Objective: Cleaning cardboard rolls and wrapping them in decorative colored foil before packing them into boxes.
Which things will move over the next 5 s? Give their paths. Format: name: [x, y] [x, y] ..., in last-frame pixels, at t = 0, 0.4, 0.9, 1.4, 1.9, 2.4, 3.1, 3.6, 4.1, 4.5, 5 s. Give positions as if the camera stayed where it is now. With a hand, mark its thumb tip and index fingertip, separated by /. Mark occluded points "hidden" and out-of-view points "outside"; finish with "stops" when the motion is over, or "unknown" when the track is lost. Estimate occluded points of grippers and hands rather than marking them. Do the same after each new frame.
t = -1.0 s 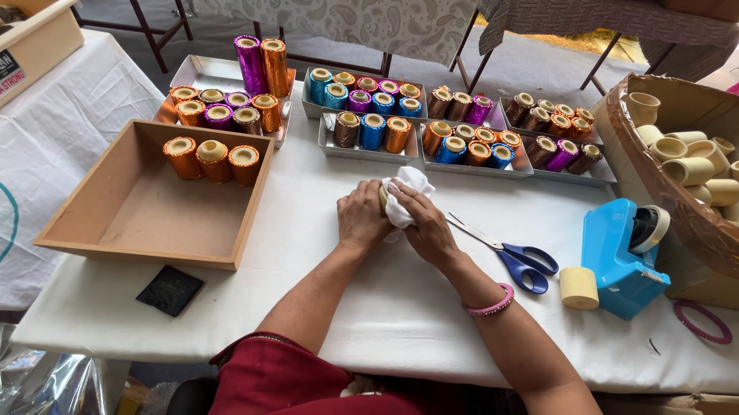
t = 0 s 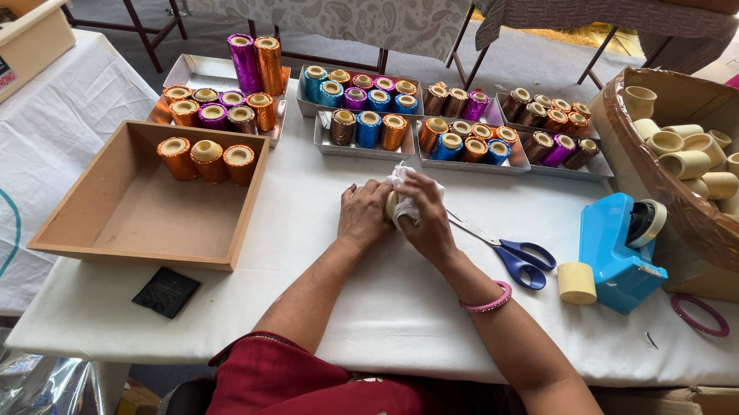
white cloth: [405, 196] [419, 191] [419, 195] [412, 195] [415, 197] [419, 195] [436, 191] [437, 191] [410, 200] [418, 198] [415, 209]
left hand: [398, 221]/[390, 184] [397, 228]/[394, 194] [394, 229]/[393, 194] [397, 227]/[389, 190] [403, 228]/[400, 197] [402, 225]/[401, 198] [405, 234]/[405, 198] [408, 228]/[393, 190] [382, 180]/[394, 190] [388, 183]/[391, 192] [401, 191]/[390, 184]
right hand: [401, 214]/[399, 189] [402, 217]/[407, 198] [406, 207]/[410, 189] [404, 213]/[398, 187] [403, 212]/[409, 193] [400, 216]/[409, 196] [417, 202]/[424, 183] [418, 200]/[423, 182] [400, 221]/[398, 195] [408, 211]/[408, 191] [412, 204]/[409, 190]

